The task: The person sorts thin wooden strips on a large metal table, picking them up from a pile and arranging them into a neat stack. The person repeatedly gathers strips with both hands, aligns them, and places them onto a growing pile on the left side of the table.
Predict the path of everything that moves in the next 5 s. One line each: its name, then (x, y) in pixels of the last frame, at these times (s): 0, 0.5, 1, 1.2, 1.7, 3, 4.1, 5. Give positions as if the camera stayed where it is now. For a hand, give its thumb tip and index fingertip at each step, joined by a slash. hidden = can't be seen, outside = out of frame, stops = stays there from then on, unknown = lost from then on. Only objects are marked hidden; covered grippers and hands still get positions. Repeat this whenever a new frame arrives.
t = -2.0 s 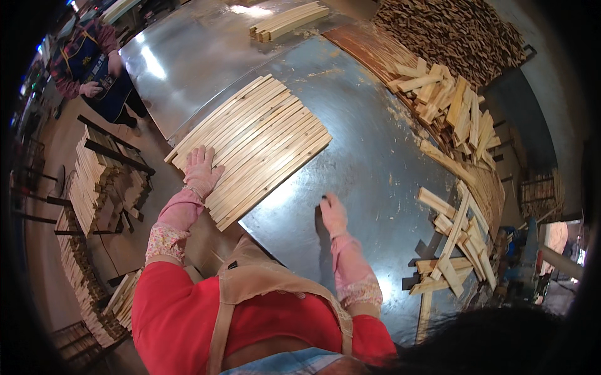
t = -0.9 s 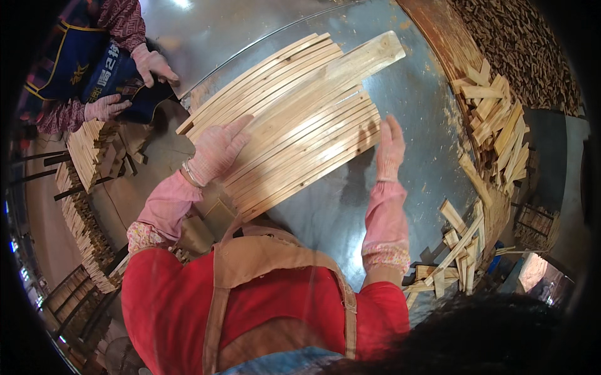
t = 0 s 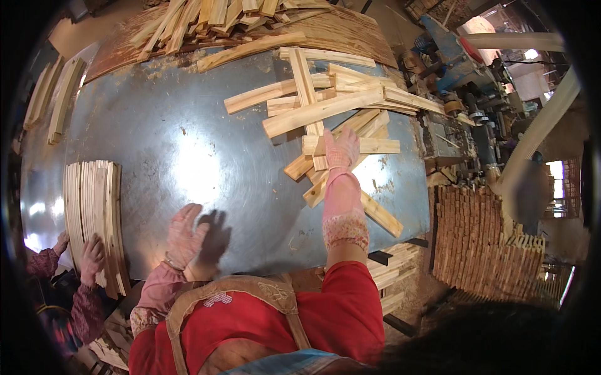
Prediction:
bundle of aligned wooden strips: hidden hidden hidden hidden (208, 190) (214, 177) (223, 195) (181, 191)
pale wooden strip: (324, 110) (287, 144) (207, 180) (209, 180) (212, 185) hidden hidden hidden
knotted wooden strip: (352, 145) (337, 163) (338, 187) (340, 193) (192, 205) hidden hidden hidden
streaked wooden strip: (307, 101) (258, 123) (249, 206) (249, 206) (249, 207) (217, 172) hidden hidden
pale wooden strip: hidden hidden (328, 128) (328, 128) (328, 128) (224, 161) (233, 197) hidden
whitish wooden strip: hidden hidden hidden hidden hidden hidden (362, 169) (338, 191)
left hand: (203, 226)/(197, 209) (250, 193)/(235, 163) (210, 204)/(209, 199) (202, 205)/(205, 200) (200, 217)/(205, 198) (205, 198)/(226, 203) (219, 223)/(232, 223) (183, 251)/(159, 228)
right hand: (324, 133)/(346, 126) (275, 178)/(289, 156) (308, 216)/(336, 200) (317, 222)/(338, 211) (259, 228)/(270, 210) (242, 183)/(255, 170) (301, 214)/(313, 206) (324, 223)/(322, 224)

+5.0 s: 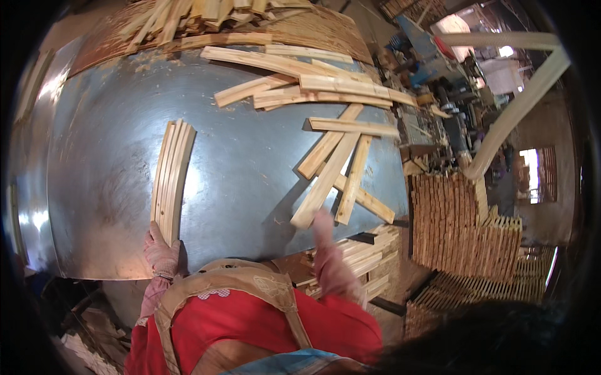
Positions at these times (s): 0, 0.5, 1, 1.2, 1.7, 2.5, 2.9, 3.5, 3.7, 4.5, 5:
bundle of aligned wooden strips: (172, 183) (164, 175) (163, 174) (160, 174) (140, 177) (130, 218) (132, 213) (137, 209) (137, 208) (136, 206) (116, 209)
whitish wooden strip: (327, 178) (224, 86) outside stops
pale wooden strip: hidden hidden (237, 55) (218, 74) (218, 140) (142, 214) (145, 210) hidden hidden hidden hidden
tan wooden strip: hidden (265, 59) (265, 59) (194, 83) (214, 201) (220, 187) (171, 181) (161, 190) hidden hidden hidden
reddish wooden strip: hidden hidden hidden hidden (184, 150) (184, 150) (184, 150) (174, 171) (156, 183) hidden hidden
streaked wooden strip: hidden hidden hidden hidden (220, 159) (220, 159) (220, 159) (220, 159) (220, 159) (150, 195) hidden
left hand: (175, 245)/(150, 222) (172, 237)/(146, 218) (170, 239)/(145, 222) (168, 237)/(142, 221) (155, 224)/(130, 213) (126, 247)/(146, 226) (129, 244)/(149, 225) (134, 244)/(155, 225) (133, 247)/(155, 229) (134, 249)/(143, 244) (130, 237)/(109, 236)
right hand: (312, 211)/(310, 212) (246, 134)/(246, 131) (250, 68)/(263, 56) (233, 92)/(244, 74) (232, 153)/(233, 140) (239, 235)/(241, 210) (173, 217)/(177, 207) (195, 220)/(195, 215) (181, 232)/(184, 222) (140, 190)/(155, 189) (113, 165)/(114, 138)

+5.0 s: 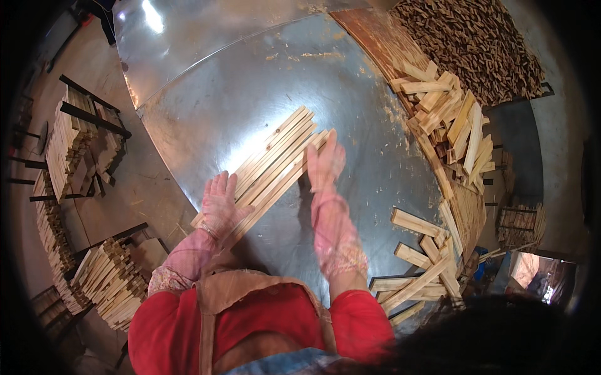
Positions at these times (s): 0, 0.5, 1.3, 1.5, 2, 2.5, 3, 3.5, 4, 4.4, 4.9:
bundle of aligned wooden strips: (268, 173) (258, 178) (265, 187) stops
thin pale wooden strip: hidden (268, 174) (300, 208) (317, 245) (323, 271) (133, 242) (99, 284) hidden hidden hidden hidden
yellowish knotted wooden strip: hidden hidden (392, 326) (392, 326) (392, 326) hidden hidden hidden (395, 328) (388, 315) (387, 287)
left hand: (251, 204)/(231, 174) (236, 192)/(233, 184) (264, 239)/(270, 216) (272, 274)/(281, 252) (288, 307)/(289, 284) (153, 265)/(145, 252) (100, 274)/(106, 271) (111, 236)/(111, 232) (258, 242)/(262, 231) (353, 315)/(354, 303) (347, 300)/(355, 286)
right hand: (307, 146)/(330, 132) (316, 139)/(323, 131) (332, 203)/(344, 190) (378, 211)/(382, 205) (371, 231)/(370, 227) (303, 212)/(297, 205) (199, 226)/(199, 217) (259, 266)/(269, 253) (359, 318)/(372, 326) (347, 314)/(355, 316) (371, 321)/(380, 317)

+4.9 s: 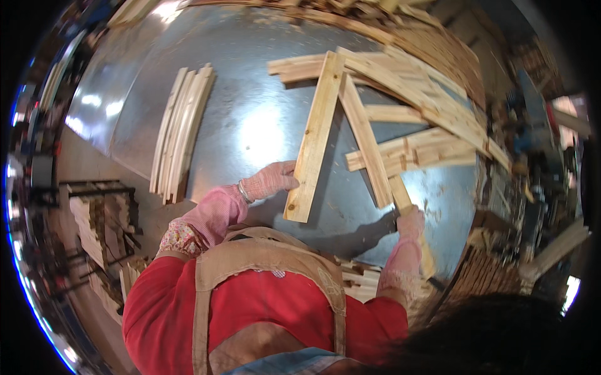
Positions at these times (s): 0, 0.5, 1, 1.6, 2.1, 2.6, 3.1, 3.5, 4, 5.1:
bundle of aligned wooden strips: (180, 131) (180, 131) (180, 131) (180, 131) (172, 139) (177, 130) (178, 117) stops
yellowish knotted wooden strip: (315, 136) (144, 156) (128, 315) hidden hidden hidden hidden hidden hidden hidden
yellowish wooden strip: (412, 225) (304, 203) (238, 173) hidden hidden hidden hidden hidden hidden hidden
streaked wooden strip: (364, 141) (364, 141) (364, 141) (364, 141) (364, 141) (238, 124) (231, 126) (187, 106) hidden hidden
left hand: (297, 185)/(309, 168) (167, 204)/(170, 182) (140, 300)/(146, 302) (143, 253)/(140, 261) (179, 186)/(159, 170) (190, 178)/(168, 156) (190, 178)/(166, 155) (191, 182)/(163, 160) (184, 183)/(160, 159) (273, 147)/(267, 134)
right hand: (403, 219)/(412, 209) (314, 210)/(311, 190) (249, 174)/(253, 158) (232, 123)/(248, 120) (220, 144)/(226, 130) (266, 141)/(273, 125) (233, 132)/(242, 113) (221, 89)/(230, 77) (306, 107)/(323, 101) (366, 174)/(384, 178)

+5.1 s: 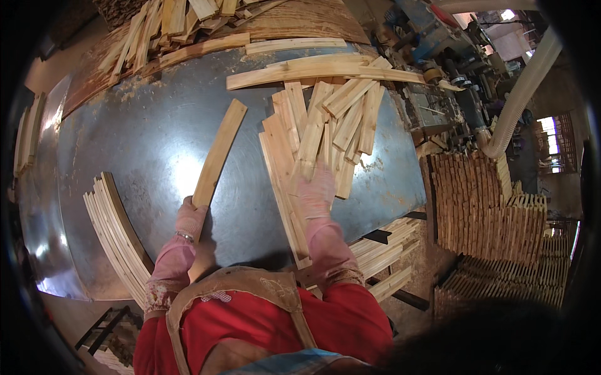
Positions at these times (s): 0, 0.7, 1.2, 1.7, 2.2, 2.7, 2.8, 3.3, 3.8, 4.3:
tan wooden strip: (214, 169) (134, 230) (135, 239) (136, 248) (136, 248) (136, 248) hidden hidden hidden hidden
orange-tan wooden strip: (312, 136) (360, 202) (379, 271) (361, 273) hidden hidden hidden hidden hidden hidden
pale knotted wooden strip: hidden (309, 149) (309, 149) (309, 149) (302, 166) (147, 256) (145, 252) hidden hidden hidden
pinkish wooden strip: hidden hidden hidden hidden (288, 193) (275, 171) (278, 178) (135, 235) (137, 233) hidden
tan wooden strip: hidden hidden hidden (128, 120) (128, 120) (128, 120) (128, 120) (128, 120) (133, 119) (136, 220)
left hand: (204, 207)/(191, 198) (165, 282)/(143, 268) (158, 255)/(141, 244) (269, 211)/(257, 194) (280, 216)/(262, 191) (164, 280)/(155, 282) (165, 279)/(157, 281) (165, 281)/(143, 277) (171, 287)/(148, 282) (161, 267)/(141, 257)
right hand: (292, 179)/(310, 170) (356, 216)/(360, 207) (379, 271)/(380, 274) (370, 254)/(366, 256) (359, 226)/(368, 214) (295, 214)/(306, 192) (291, 217)/(303, 194) (144, 244)/(145, 231) (163, 144)/(167, 117) (160, 265)/(163, 256)

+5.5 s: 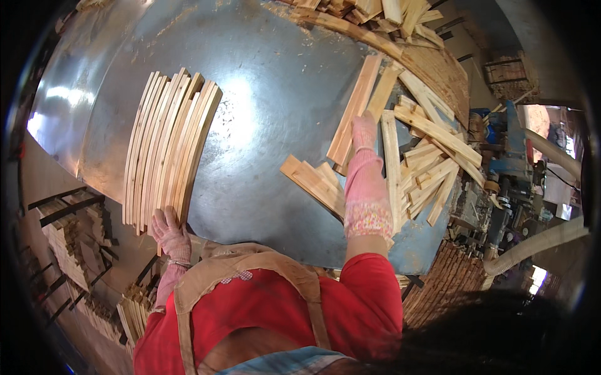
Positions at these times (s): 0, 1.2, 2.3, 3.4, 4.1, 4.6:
yellowish wooden strip: (373, 112) (367, 305) hidden hidden hidden hidden
pair of wooden strips: (317, 187) (317, 187) (324, 196) (307, 202) (332, 159) (241, 156)
pale wooden strip: hidden hidden hidden hidden (402, 173) (280, 156)
left hand: (182, 222)/(167, 203) (328, 264)/(344, 248) (326, 223)/(346, 202) (303, 223)/(322, 196) (343, 212)/(334, 183) (246, 159)/(247, 161)
right hand: (355, 121)/(361, 117) (360, 300)/(356, 298) (359, 288)/(352, 289) (356, 287)/(353, 290) (387, 260)/(398, 255) (269, 191)/(275, 175)

